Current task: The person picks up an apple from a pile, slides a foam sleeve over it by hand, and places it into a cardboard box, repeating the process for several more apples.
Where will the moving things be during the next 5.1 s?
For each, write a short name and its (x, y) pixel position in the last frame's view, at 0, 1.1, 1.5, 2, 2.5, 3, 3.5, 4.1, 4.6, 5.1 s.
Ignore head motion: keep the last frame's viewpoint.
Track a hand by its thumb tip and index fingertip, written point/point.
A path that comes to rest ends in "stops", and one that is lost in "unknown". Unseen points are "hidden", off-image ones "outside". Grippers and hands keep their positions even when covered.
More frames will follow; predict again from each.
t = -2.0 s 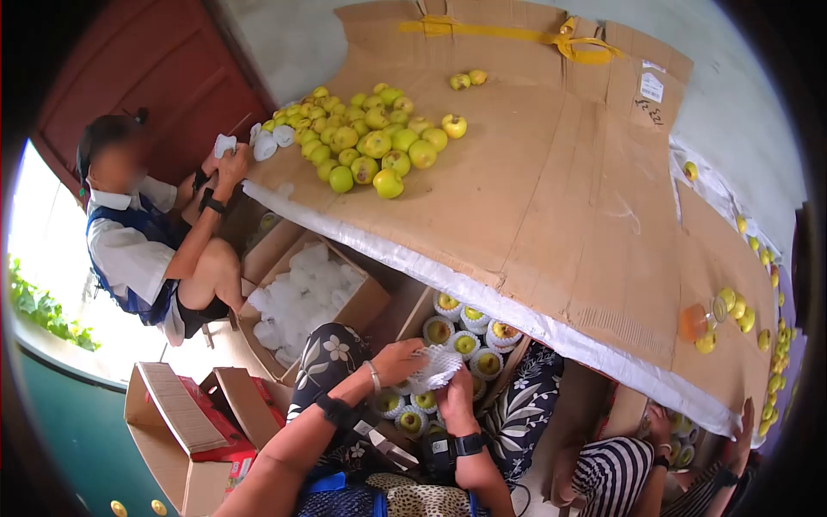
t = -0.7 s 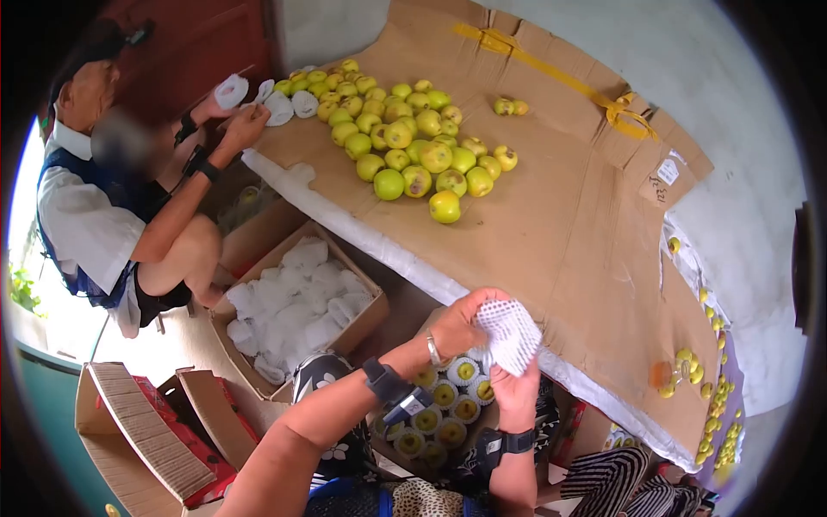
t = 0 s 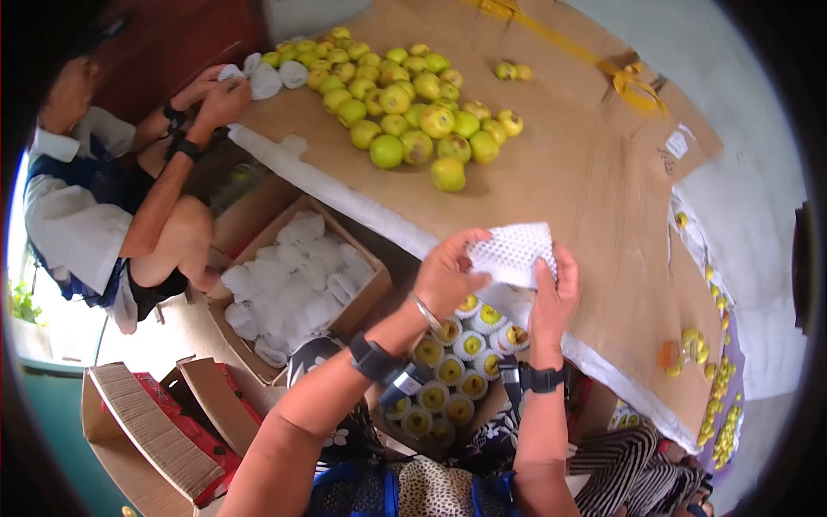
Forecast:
white foam net sleeve: (513, 255) (492, 267) (445, 225) (476, 287) (419, 215) (422, 192) (426, 194) (362, 169) (329, 168) (351, 164)
brownish blemished apple: (476, 112) (476, 112) (476, 112) (474, 113) (482, 123) (492, 139) (495, 158) (502, 176) (501, 169) (501, 169)
yellow apple with dark spot: (510, 123) (510, 123) (510, 123) hidden hidden hidden hidden hidden (527, 180) (530, 184)
left hand: (488, 284)/(490, 241) (500, 321)/(507, 285) (457, 257)/(462, 251) (456, 299)/(465, 272) (439, 227)/(430, 210) (443, 203)/(433, 188) (451, 204)/(439, 193) (386, 187)/(368, 165) (359, 176)/(341, 167) (392, 176)/(381, 164)
right hand: (540, 261)/(555, 243) (466, 260)/(477, 248) (469, 153)/(464, 164) (467, 104)/(489, 106) (472, 123)/(490, 123) (482, 138)/(499, 137) (484, 158)/(507, 152) (492, 172)/(501, 172) (517, 168)/(535, 165) (573, 229)/(578, 217)

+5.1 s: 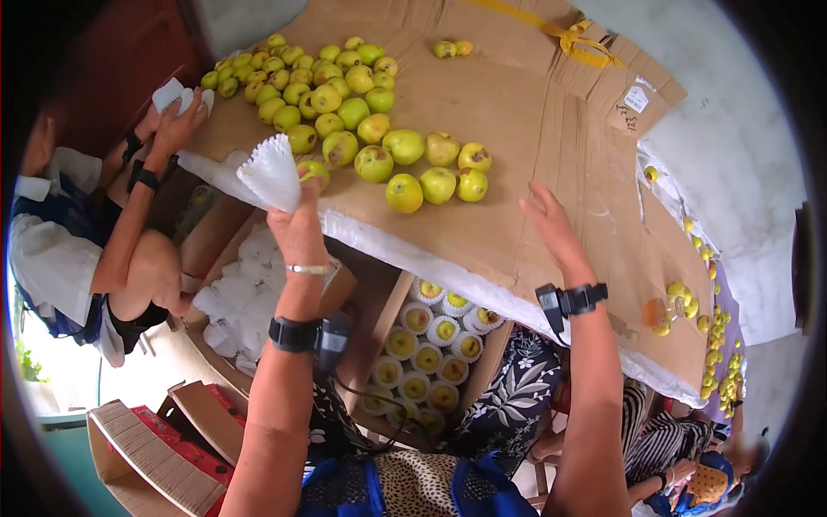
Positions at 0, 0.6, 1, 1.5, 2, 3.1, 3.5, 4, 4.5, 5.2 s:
white foam net sleeve: (273, 174) (289, 184) (331, 187) (411, 192) (467, 245) (485, 247) (477, 246) (487, 249) (500, 236) (492, 247)
yellow-green apple: (472, 185) (468, 185) (496, 207) (546, 270) (560, 255) (514, 290) (530, 267) (527, 255) (537, 254) (522, 251)
left hand: (313, 178)/(302, 168) (326, 191)/(330, 187) (327, 197)/(351, 188) (393, 199)/(401, 192) (450, 257)/(451, 245) (489, 255)/(477, 243) (463, 256)/(463, 240) (476, 252)/(476, 247) (483, 268)/(486, 261) (483, 239)/(480, 219)
right hand: (520, 199)/(527, 185) (461, 200)/(478, 161) (491, 214)/(506, 191) (581, 250)/(530, 239) (590, 249)/(551, 224) (540, 273)/(508, 243) (541, 264)/(513, 239) (500, 272)/(516, 231) (494, 263)/(524, 229) (517, 249)/(517, 229)

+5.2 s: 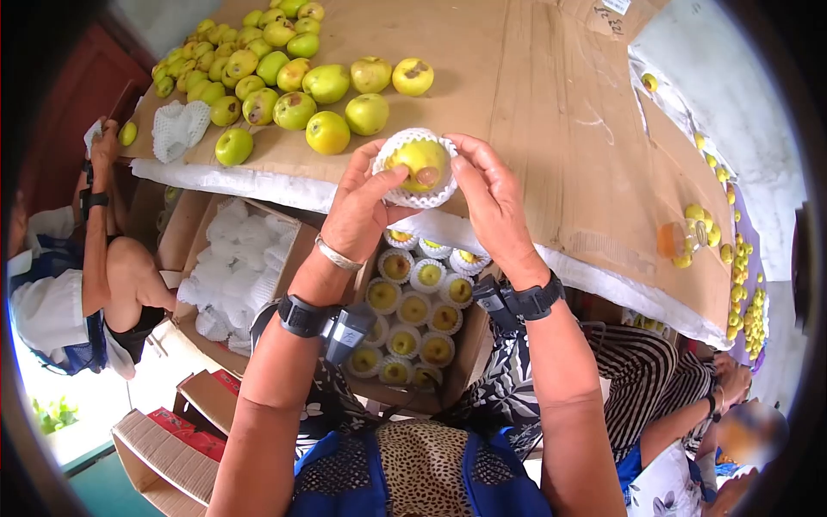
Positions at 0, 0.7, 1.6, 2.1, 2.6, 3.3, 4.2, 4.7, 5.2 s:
white foam net sleeve: (416, 171) (401, 156) (439, 143) (424, 179) (416, 211) (388, 191) (391, 194) (396, 189) (417, 200)
yellow-green apple: (419, 167) (402, 155) (441, 143) (420, 173) (411, 207) (381, 183) (378, 193) (382, 188) (412, 200)
left hand: (397, 163)/(400, 140) (398, 182)/(385, 137) (415, 192)/(412, 168) (359, 146)/(348, 115) (378, 159)/(408, 158) (337, 156)/(373, 144) (344, 157)/(377, 161) (340, 150)/(380, 154) (383, 164)/(396, 167)
right hand: (448, 167)/(449, 142) (416, 191)/(412, 179) (417, 172)/(466, 131) (417, 197)/(443, 146) (398, 217)/(410, 175) (405, 242)/(416, 197) (437, 209)/(425, 188) (450, 192)/(439, 188) (413, 217)/(423, 163)

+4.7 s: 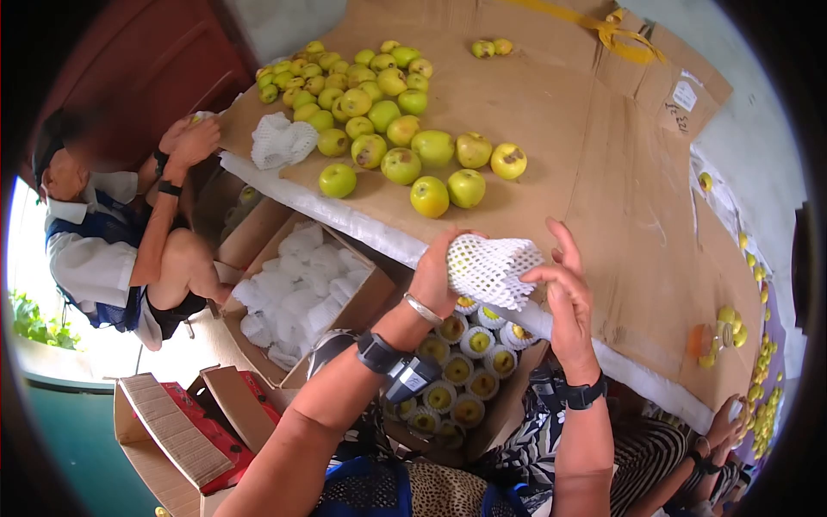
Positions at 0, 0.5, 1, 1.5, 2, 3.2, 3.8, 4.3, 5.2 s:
white foam net sleeve: (492, 270) (502, 281) (492, 291) (464, 262) (474, 263) (506, 270) (488, 270) (488, 259) (466, 315)
yellow-green apple: (481, 266) (499, 281) (495, 292) (466, 255) (476, 260) (509, 267) (487, 270) (488, 257) (466, 314)
left hand: (449, 222)/(481, 235) (484, 245)/(492, 249) (497, 260)/(504, 263) (442, 225)/(473, 219) (456, 238)/(468, 234) (456, 224)/(481, 227) (467, 236)/(494, 239) (442, 227)/(496, 231) (472, 275)/(484, 271)
right hand: (537, 284)/(529, 279) (501, 296)/(519, 254) (490, 302)/(517, 255) (512, 280)/(515, 266) (492, 290)/(505, 279) (498, 294)/(534, 237) (474, 303)/(525, 233) (468, 301)/(509, 242) (481, 304)/(475, 284)

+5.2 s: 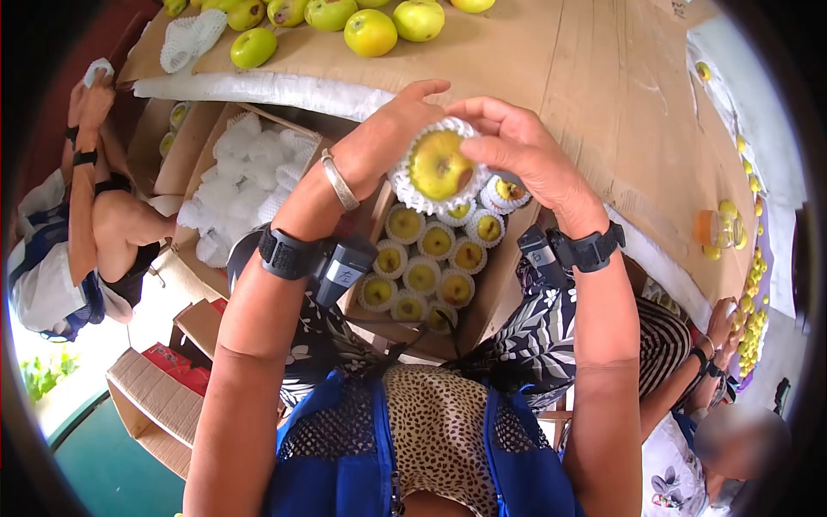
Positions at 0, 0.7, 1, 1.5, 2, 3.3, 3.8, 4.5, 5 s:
white foam net sleeve: (439, 167) (432, 199) (418, 232) (413, 193) (410, 189) (395, 188) stops
yellow-green apple: (439, 165) (445, 199) (418, 232) (413, 193) (410, 189) (395, 186) stops
left hand: (440, 106)/(457, 105) (419, 97)/(440, 128) (325, 52)/(351, 60) (353, 71)/(360, 66) (388, 87)/(386, 76) (383, 87)/(380, 68) (377, 84)/(374, 63) (402, 81)/(400, 59) (265, 175)/(263, 161)
right hand: (460, 142)/(446, 121) (496, 198)/(451, 154) (437, 224)/(440, 225) (423, 187)/(428, 191) (420, 187)/(433, 186) (570, 192)/(542, 131) outside (485, 109)/(481, 97) (510, 88)/(506, 79)

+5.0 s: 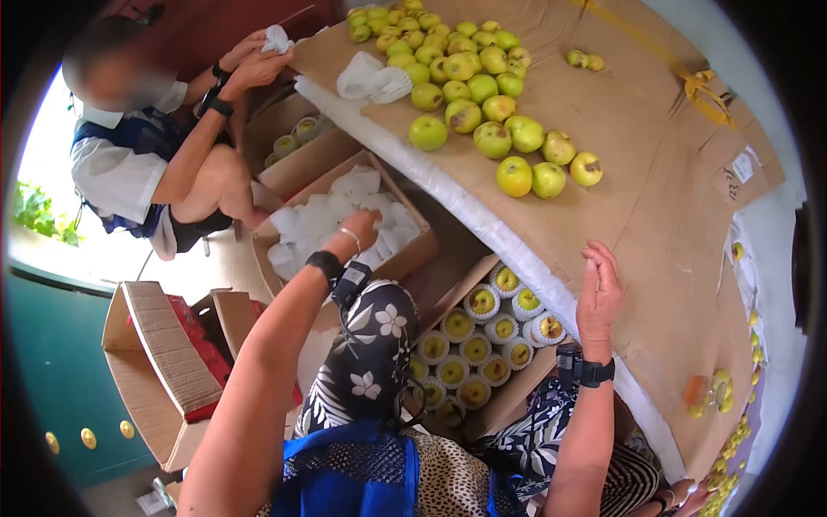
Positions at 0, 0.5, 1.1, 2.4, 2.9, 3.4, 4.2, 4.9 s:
white foam net sleeve: hidden (393, 241) (493, 218) (564, 257) (558, 259) (554, 226) (561, 218) (581, 246)
left hand: (374, 231)/(377, 219) (393, 249)/(390, 242) (489, 216)/(486, 194) (569, 242)/(560, 235) (555, 225)/(579, 215) (548, 207)/(552, 192) (561, 232)/(552, 192) (559, 245)/(551, 220)
right hand: (591, 261)/(590, 253) (584, 258)/(582, 252) (563, 263)/(564, 240) (588, 239)/(578, 236) (573, 246)/(553, 238) (585, 240)/(573, 224) (590, 241)/(601, 214) (619, 232)/(614, 232)

